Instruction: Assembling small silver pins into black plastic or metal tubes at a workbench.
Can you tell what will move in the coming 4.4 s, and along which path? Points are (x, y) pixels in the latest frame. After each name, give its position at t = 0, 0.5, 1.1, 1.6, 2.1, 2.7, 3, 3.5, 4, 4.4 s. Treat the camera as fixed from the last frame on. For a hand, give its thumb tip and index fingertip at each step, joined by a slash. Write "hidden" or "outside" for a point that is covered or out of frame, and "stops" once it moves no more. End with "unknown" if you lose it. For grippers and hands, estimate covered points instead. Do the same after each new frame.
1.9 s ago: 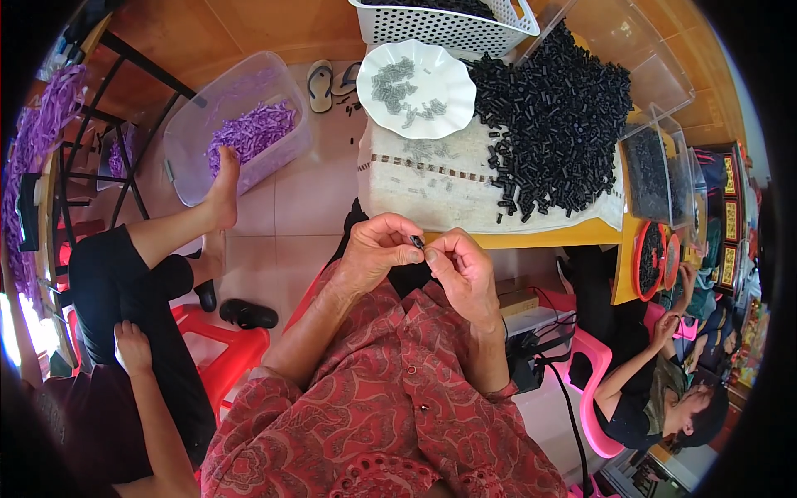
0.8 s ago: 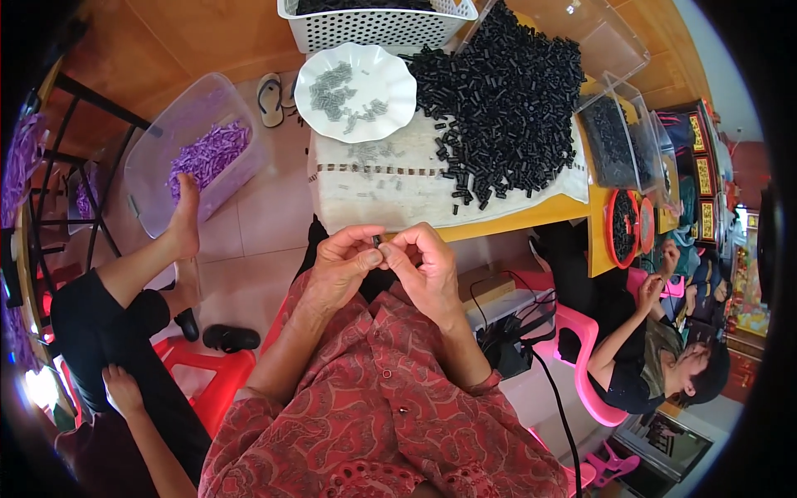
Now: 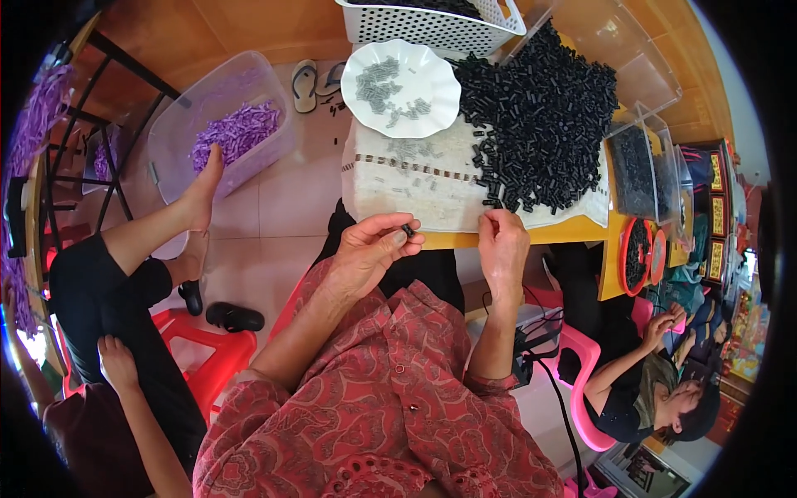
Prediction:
small black tube: (455, 228) (434, 237) (416, 239) (413, 241) (410, 241) (410, 244) (408, 245) (408, 248) (414, 246) (416, 239)
left hand: (398, 235)/(407, 214) (395, 232)/(406, 215) (395, 233)/(403, 215) (395, 235)/(403, 218) (393, 237)/(402, 221) (396, 238)/(405, 223) (396, 242)/(405, 227) (399, 241)/(408, 211) (407, 262)/(414, 220) (405, 252)/(414, 221)
right hand: (484, 217)/(487, 214) (442, 241)/(439, 226) (424, 247)/(424, 236) (420, 250)/(421, 240) (414, 252)/(418, 242) (409, 254)/(417, 245) (406, 253)/(419, 248) (399, 258)/(411, 228) (408, 252)/(421, 233) (410, 247)/(422, 228)

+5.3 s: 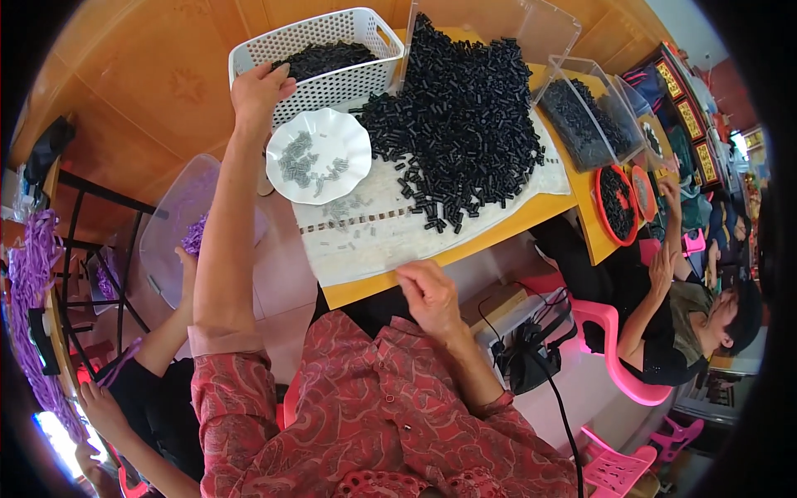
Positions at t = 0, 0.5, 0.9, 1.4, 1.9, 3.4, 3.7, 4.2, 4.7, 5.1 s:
small black tube: hidden (441, 229) (406, 255) (368, 274) (349, 270) (369, 282) (370, 287) (372, 287) (373, 288) (373, 278)
small silver pin: hidden hidden hidden hidden (353, 243) (373, 277) (372, 284) hidden hidden hidden
left hand: (285, 70)/(282, 67) (359, 225)/(357, 214) (388, 270)/(391, 260) (359, 273)/(364, 264) (346, 278)/(345, 259) (365, 288)/(369, 272) (364, 291)/(369, 279) (363, 289)/(370, 276) (363, 290)/(371, 278) (364, 280)/(371, 268)
right hand: (403, 278)/(403, 270) (443, 236)/(448, 232) (414, 260)/(418, 257) (385, 268)/(383, 262) (363, 251)/(359, 243) (380, 280)/(381, 276) (380, 286)/(381, 280) (382, 290)/(381, 285) (380, 288)/(383, 287) (380, 284)/(385, 281)

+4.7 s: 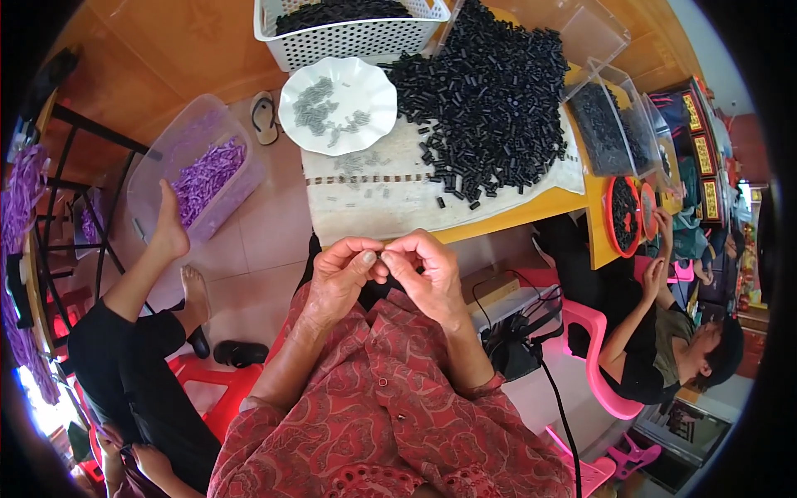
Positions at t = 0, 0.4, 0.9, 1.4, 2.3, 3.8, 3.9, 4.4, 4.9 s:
small black tube: (379, 254) (380, 243) (383, 238) (382, 240) (383, 240) (380, 235) (379, 235) (380, 238) (373, 234)
small black tube: hidden hidden hidden hidden (469, 173) (386, 244) (385, 244) stops
left hand: (368, 255)/(378, 244) (369, 245)/(378, 232) (375, 241)/(382, 227) (375, 243)/(380, 229) (375, 244)/(380, 229) (369, 241)/(374, 224) (370, 241)/(374, 224) (370, 244)/(376, 227) (364, 236)/(369, 222)
right hand: (388, 255)/(390, 254) (387, 251)/(393, 248) (446, 206)/(448, 202) (473, 164)/(479, 157) (470, 177)/(475, 171) (388, 257)/(394, 248) (387, 257)/(393, 249) (382, 256)/(387, 250) (382, 256)/(386, 247)

